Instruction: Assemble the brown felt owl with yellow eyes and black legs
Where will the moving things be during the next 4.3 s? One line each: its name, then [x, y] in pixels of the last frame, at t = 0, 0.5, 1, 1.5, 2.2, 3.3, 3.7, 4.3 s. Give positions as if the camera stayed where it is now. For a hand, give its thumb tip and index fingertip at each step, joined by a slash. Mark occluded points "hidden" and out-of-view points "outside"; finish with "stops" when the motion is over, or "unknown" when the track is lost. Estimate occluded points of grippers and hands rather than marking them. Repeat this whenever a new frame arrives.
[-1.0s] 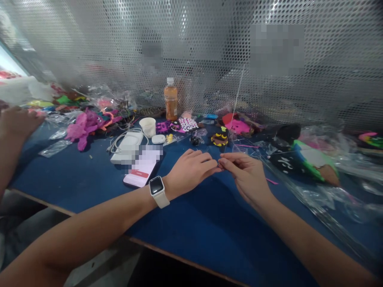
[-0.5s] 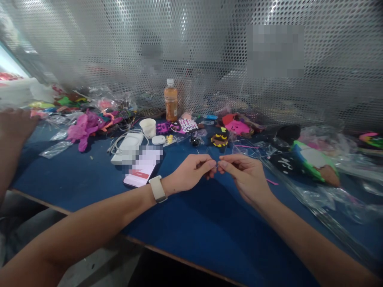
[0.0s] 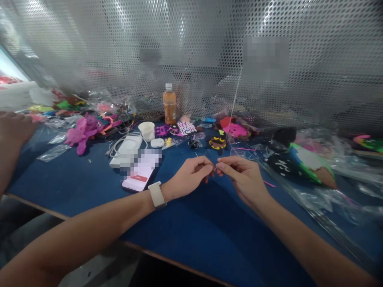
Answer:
thin clear elastic cord: [215, 167] [217, 170] [216, 172] [213, 168] [210, 175] [228, 216] [235, 234] [234, 234]
left hand: [214, 165]/[215, 174] [217, 171]/[215, 181] [214, 175]/[215, 177] [213, 164]/[215, 167] [207, 156]/[209, 163] [197, 147]/[201, 155] [203, 154]/[213, 158] [191, 155]/[207, 157]
right hand: [218, 166]/[219, 161] [219, 171]/[220, 167] [217, 171]/[217, 169] [212, 171]/[213, 170] [211, 172]/[208, 168] [236, 149]/[225, 154] [254, 149]/[241, 152] [233, 153]/[229, 153]

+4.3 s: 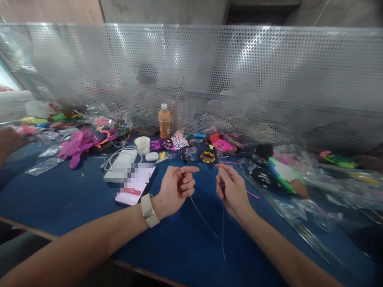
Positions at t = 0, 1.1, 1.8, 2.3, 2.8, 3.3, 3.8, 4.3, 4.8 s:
thin clear elastic cord: [222, 243] [212, 241] [214, 260] [215, 260] [214, 257] [214, 257] [206, 246] [221, 266] [220, 264]
left hand: [183, 168]/[197, 171] [195, 167]/[192, 169] [207, 175]/[201, 176] [205, 175]/[201, 178] [204, 174]/[199, 178] [205, 175]/[199, 178] [205, 174]/[199, 179] [206, 173]/[199, 180] [209, 177]/[203, 183]
right hand: [219, 166]/[216, 167] [215, 168]/[216, 166] [205, 177]/[201, 175] [204, 177]/[200, 184] [242, 158]/[214, 160] [247, 159]/[219, 156] [223, 166]/[217, 164] [204, 180]/[202, 175] [207, 186]/[201, 174]

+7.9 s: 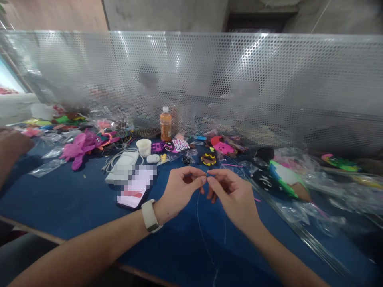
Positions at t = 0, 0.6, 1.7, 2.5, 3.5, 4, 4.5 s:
thin clear elastic cord: [214, 265] [231, 111] [225, 117] [217, 118] [219, 116] [217, 118] [216, 119]
left hand: [210, 178]/[207, 179] [231, 112]/[231, 111] [222, 118]/[224, 119] [214, 122]/[216, 121] [214, 119]/[218, 120] [213, 122]/[216, 126] [213, 121]/[216, 121]
right hand: [210, 178]/[207, 175] [231, 104]/[235, 120] [226, 114]/[223, 126] [223, 120]/[216, 117] [226, 119]/[217, 115] [222, 122]/[214, 121] [214, 127]/[212, 118]

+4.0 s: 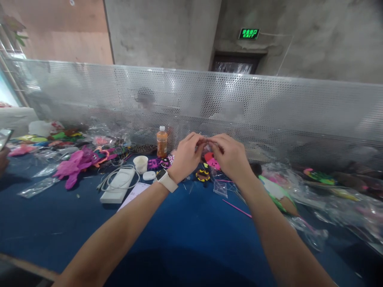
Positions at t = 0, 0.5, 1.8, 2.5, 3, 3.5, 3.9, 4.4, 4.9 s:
thin clear elastic cord: [207, 140] [206, 141] [207, 145] [205, 147] [208, 150] [200, 157] [200, 153] [205, 151] [202, 146]
left hand: [204, 143]/[207, 147] [204, 142]/[206, 142] [208, 144]/[208, 147] [206, 146]/[205, 147] [209, 147]/[207, 150] [207, 154]/[198, 156] [206, 150]/[200, 148] [210, 150]/[204, 145] [208, 141]/[199, 146]
right hand: [211, 143]/[204, 142] [205, 147]/[202, 140] [205, 149]/[205, 148] [208, 149]/[201, 148] [207, 153]/[207, 153] [200, 161]/[198, 160] [200, 157]/[200, 155] [203, 153]/[203, 153] [203, 148]/[200, 147]

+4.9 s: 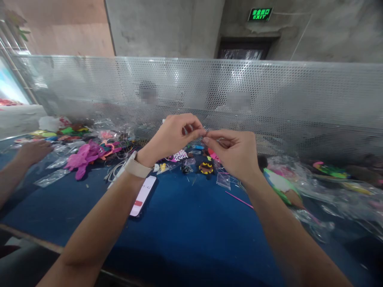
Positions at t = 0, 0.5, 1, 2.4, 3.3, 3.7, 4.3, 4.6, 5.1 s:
left hand: [210, 131]/[200, 137] [206, 131]/[198, 144] [211, 141]/[211, 138] [211, 136]/[207, 138] [206, 135]/[209, 136] [207, 134]/[205, 138] [211, 138]/[209, 136] [209, 135]/[207, 136] [205, 133]/[204, 139]

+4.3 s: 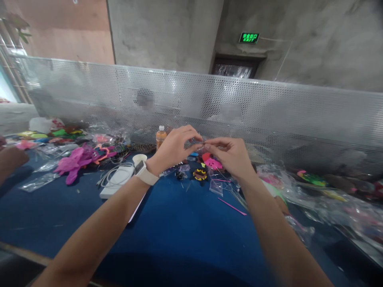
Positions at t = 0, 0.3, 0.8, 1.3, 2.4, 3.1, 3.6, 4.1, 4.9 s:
thin clear elastic cord: [203, 143] [203, 143] [199, 143] [205, 150] [198, 124] [209, 115] [214, 118] [183, 155] [208, 222]
left hand: [204, 146]/[203, 144] [203, 143]/[201, 145] [200, 141]/[198, 147] [211, 153]/[206, 154] [190, 132]/[191, 139] [199, 128]/[203, 134] [196, 137]/[200, 154] [169, 155]/[170, 167] [192, 188]/[193, 196]
right hand: [205, 146]/[202, 145] [203, 147]/[203, 145] [205, 146]/[197, 146] [207, 138]/[210, 140] [222, 132]/[219, 139] [236, 132]/[230, 137] [235, 128]/[234, 130] [200, 151]/[198, 158] [212, 185]/[212, 191]

